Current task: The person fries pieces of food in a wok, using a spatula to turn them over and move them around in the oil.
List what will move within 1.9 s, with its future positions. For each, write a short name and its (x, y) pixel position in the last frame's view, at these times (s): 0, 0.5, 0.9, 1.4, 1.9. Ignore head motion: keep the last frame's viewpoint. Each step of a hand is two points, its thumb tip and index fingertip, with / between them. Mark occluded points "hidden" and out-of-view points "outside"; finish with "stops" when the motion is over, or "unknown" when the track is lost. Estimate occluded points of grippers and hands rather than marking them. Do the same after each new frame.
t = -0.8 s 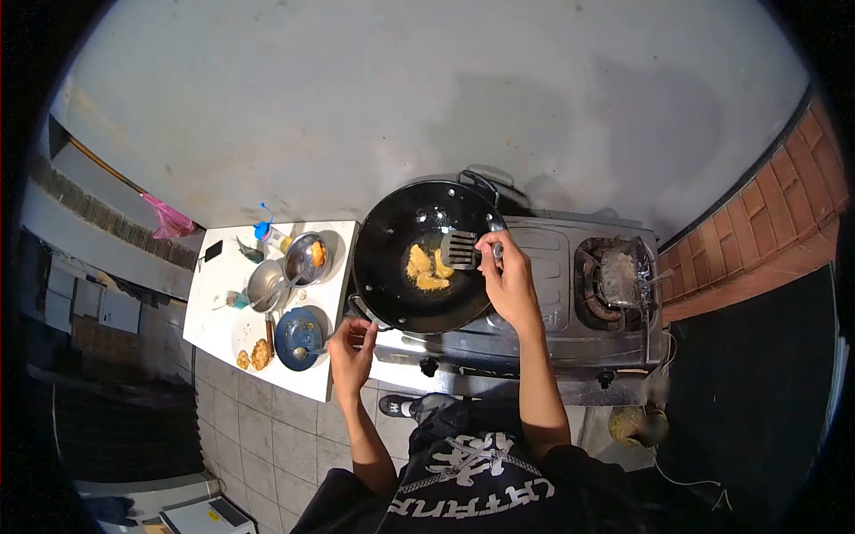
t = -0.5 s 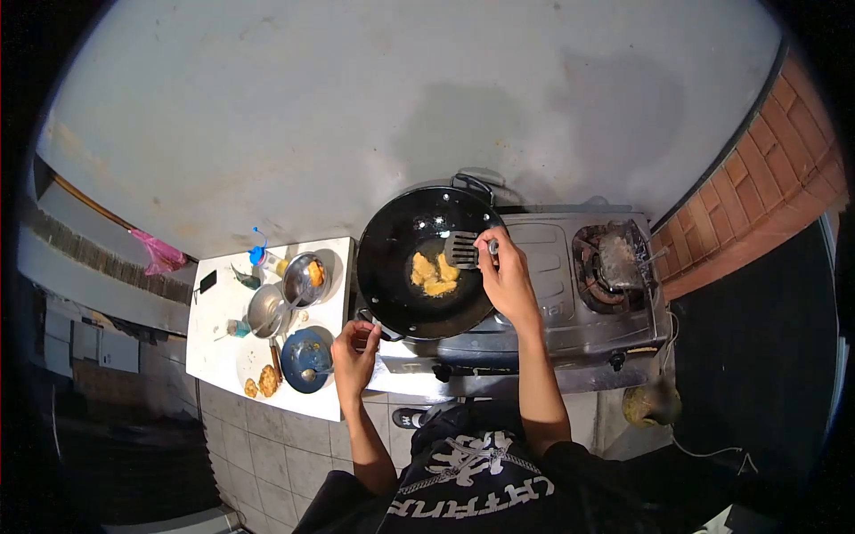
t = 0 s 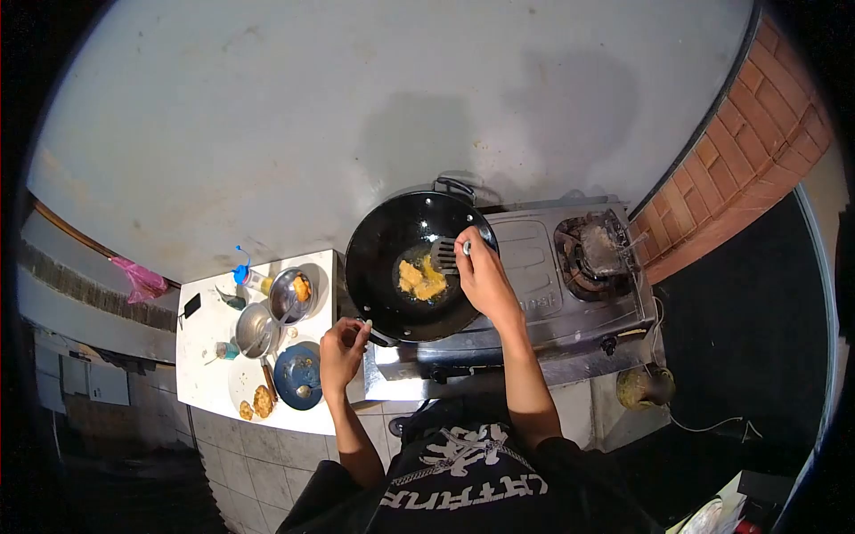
left hand: (369, 324)/(363, 330) (367, 326)/(360, 333) (369, 340)/(363, 341) (371, 338)/(365, 337) (355, 337)/(350, 336)

